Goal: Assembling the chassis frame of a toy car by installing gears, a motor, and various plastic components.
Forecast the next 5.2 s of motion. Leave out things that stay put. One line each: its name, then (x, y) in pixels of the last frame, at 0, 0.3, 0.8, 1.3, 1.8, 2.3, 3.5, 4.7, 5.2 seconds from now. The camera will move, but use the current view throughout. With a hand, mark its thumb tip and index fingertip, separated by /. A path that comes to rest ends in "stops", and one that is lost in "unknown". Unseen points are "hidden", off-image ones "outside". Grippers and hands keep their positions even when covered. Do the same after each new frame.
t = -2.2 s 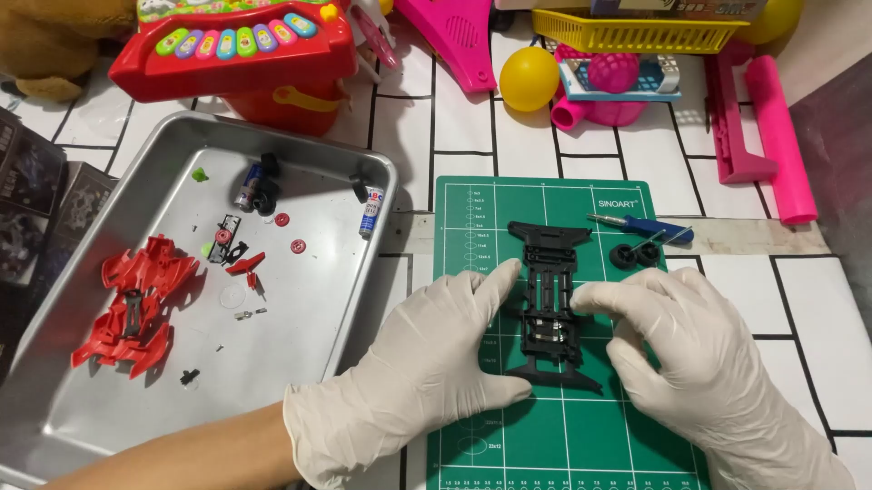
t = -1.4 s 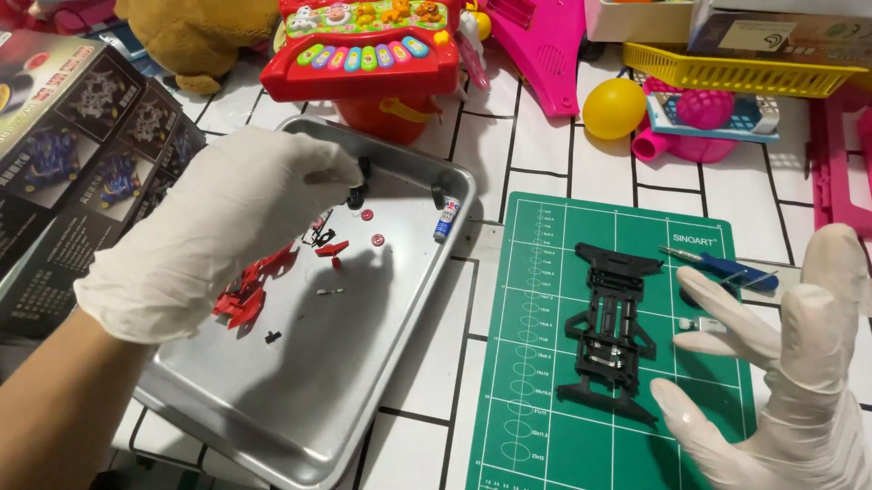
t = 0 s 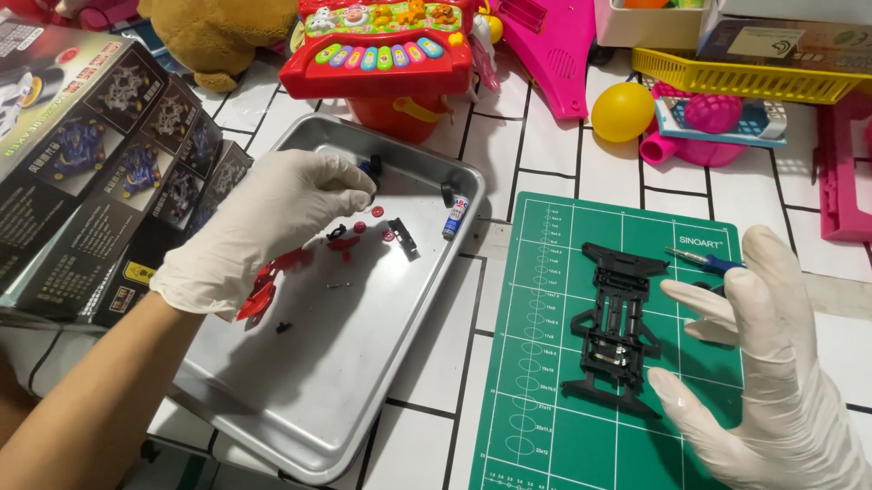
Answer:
red toy car body shell: (264, 286) (264, 286) (264, 279) (309, 265) (220, 266) (276, 278) stops
left hand: (361, 196)/(373, 208) (313, 261)/(319, 238) (296, 252)/(291, 246) (308, 222)/(334, 192) (252, 207)/(284, 201) (337, 292)/(350, 269) (596, 274)/(647, 233) (599, 278)/(627, 254) (601, 289)/(624, 262)
right hand: (660, 384)/(732, 282) (658, 385)/(727, 283) (656, 386)/(720, 285) (653, 386)/(707, 277) (652, 388)/(700, 279) (656, 380)/(711, 279) (672, 294)/(680, 269) (646, 273)/(630, 271) (642, 273)/(628, 271)

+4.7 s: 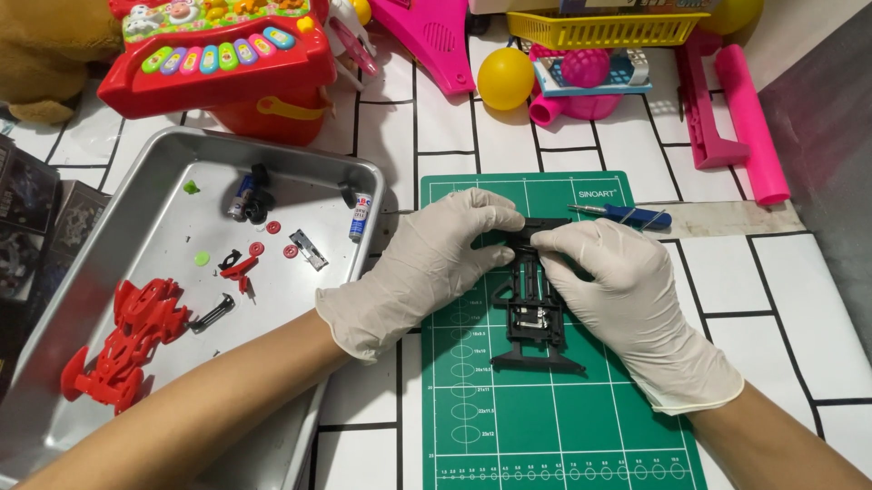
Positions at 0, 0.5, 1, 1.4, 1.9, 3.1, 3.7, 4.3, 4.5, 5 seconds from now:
long black plastic bracket: (213, 313) (213, 313) (213, 313) (213, 313) (213, 313) hidden (208, 309) (230, 314) (225, 339) (221, 330)
left hand: (509, 253)/(529, 224) (513, 263)/(529, 232) (517, 265)/(534, 233) (520, 266)/(538, 244) (511, 262)/(538, 254) (492, 188)/(500, 157) (183, 319)/(191, 299) (201, 327)/(235, 314) (202, 348)/(229, 354) (201, 330)/(223, 335)
right hand: (549, 240)/(533, 241) (545, 240)/(531, 242) (547, 240)/(531, 244) (544, 243)/(535, 246) (546, 246)/(534, 242) (654, 234)/(637, 219) (640, 259)/(622, 230) (646, 263)/(620, 245) (645, 283)/(623, 234) (640, 271)/(614, 242)

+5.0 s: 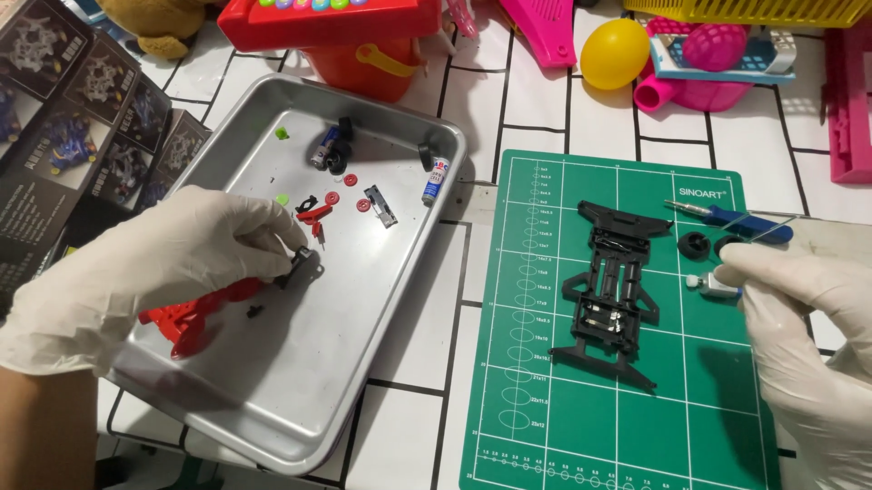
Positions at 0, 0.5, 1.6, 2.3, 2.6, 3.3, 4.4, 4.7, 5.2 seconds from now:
black toy car chassis: (613, 294) (613, 294) (613, 294) (613, 294) (613, 294) (610, 295) (597, 315) stops
long black plastic bracket: (292, 268) (324, 275) stops
small black T-shaped switch piece: (255, 310) (255, 310) hidden (661, 284) (659, 277) hidden hidden hidden hidden
left hand: (275, 263)/(294, 273) (265, 260)/(275, 256) (286, 329)/(288, 305) (648, 302)/(714, 230) (648, 290)/(697, 236) (602, 255)/(607, 201) (595, 291)/(606, 223) stops
right hand: (753, 282)/(725, 244) (756, 292)/(722, 258) (777, 266)/(746, 239) (668, 296)/(685, 273) (673, 279)/(693, 252) (645, 243)/(642, 224) (621, 265)/(615, 254) (616, 263)/(611, 254) (610, 262)/(607, 242)

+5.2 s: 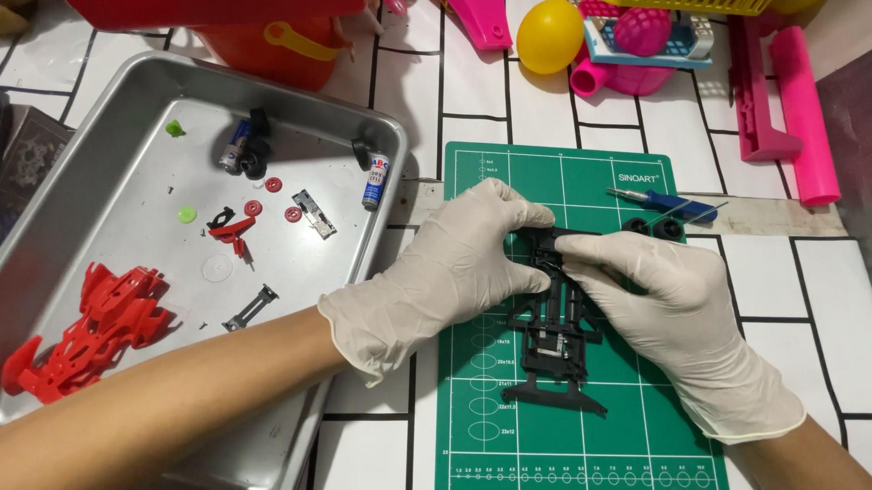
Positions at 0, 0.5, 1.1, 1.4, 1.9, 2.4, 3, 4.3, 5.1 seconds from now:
black toy car chassis: (555, 321) (561, 322) (569, 312) (577, 308) (558, 305) stops
small black ring clip: (221, 218) (221, 218) (221, 218) (221, 218) (221, 218) (221, 218) hidden hidden (165, 198)
left hand: (549, 290)/(550, 216) (550, 293)/(552, 221) (549, 261)/(552, 219) (550, 259)/(547, 222) (541, 258)/(543, 217) (540, 258)/(544, 223) (480, 144)/(515, 75) (221, 222)/(246, 222) (140, 215)/(199, 167)
right hand: (567, 264)/(563, 244) (568, 257)/(562, 245) (567, 275)/(570, 232) (582, 260)/(574, 227) (572, 263)/(571, 223) (572, 263)/(568, 221) (664, 249)/(669, 227) (690, 251)/(684, 239) (677, 245)/(667, 229)

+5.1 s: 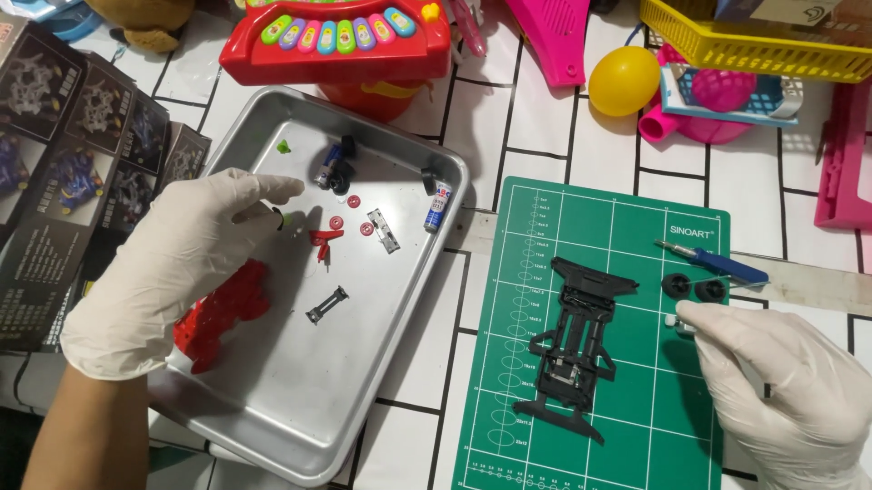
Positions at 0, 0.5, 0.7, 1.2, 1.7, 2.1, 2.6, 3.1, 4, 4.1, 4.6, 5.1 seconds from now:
black cover plate with metal contacts: (383, 230) (389, 240) (394, 248) (466, 261) (601, 336) (615, 331) (606, 292) (597, 291) (592, 289) stops
small black ring clip: (277, 216) (282, 224) (284, 226) (288, 232) stops
left hand: (262, 237)/(303, 197) (378, 243)/(384, 229) (387, 250)/(396, 253) (460, 260)/(469, 256) (598, 326)/(592, 328) (610, 321)/(612, 325) (549, 332)/(601, 279) (546, 309)/(583, 287) (535, 299)/(580, 287) (533, 298)/(582, 285) (542, 298)/(585, 284) (542, 261)/(567, 245)
right hand: (701, 318)/(693, 303) (703, 322)/(693, 308) (701, 327)/(700, 312) (688, 332)/(683, 318) (612, 377)/(637, 344) (628, 358)/(641, 339) (630, 320)/(624, 304) (621, 317)/(613, 306) (625, 312)/(610, 302) (626, 312)/(611, 303) (621, 316)/(605, 303) (655, 316)/(649, 306)

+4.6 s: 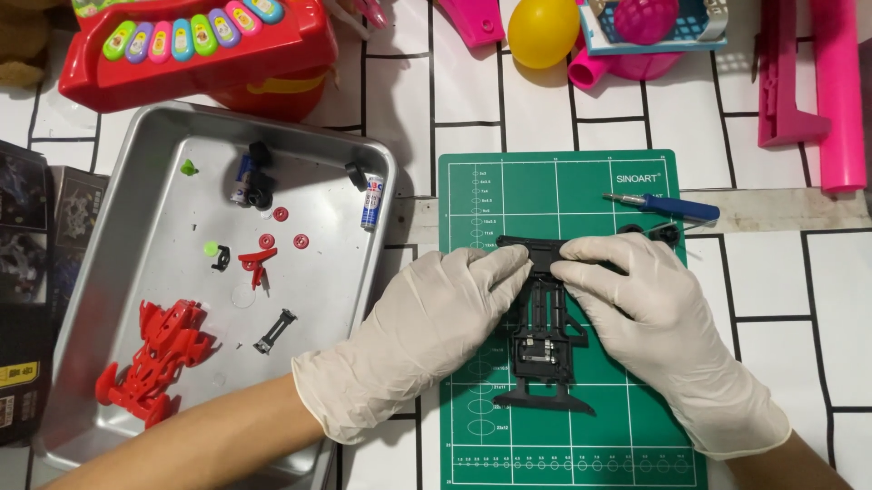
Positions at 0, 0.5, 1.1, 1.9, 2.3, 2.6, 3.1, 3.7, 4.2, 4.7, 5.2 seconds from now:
left hand: (491, 277)/(530, 255) (472, 244)/(492, 223) (192, 277)/(222, 246) (172, 271)/(196, 254) (185, 266)/(195, 253) (210, 210)/(215, 188) (188, 255)/(218, 239) (189, 253)/(218, 250) (172, 256)/(190, 252) (176, 237)/(193, 226) (258, 294)/(273, 270)
right hand: (573, 280)/(555, 270) (601, 277)/(593, 269) (655, 270)/(646, 244) (664, 263)/(654, 239) (662, 260)/(654, 241) (666, 260)/(659, 240) (667, 264)/(658, 243) (677, 254)/(675, 241) (680, 258)/(669, 237) (675, 258)/(665, 236) (686, 247)/(675, 232)

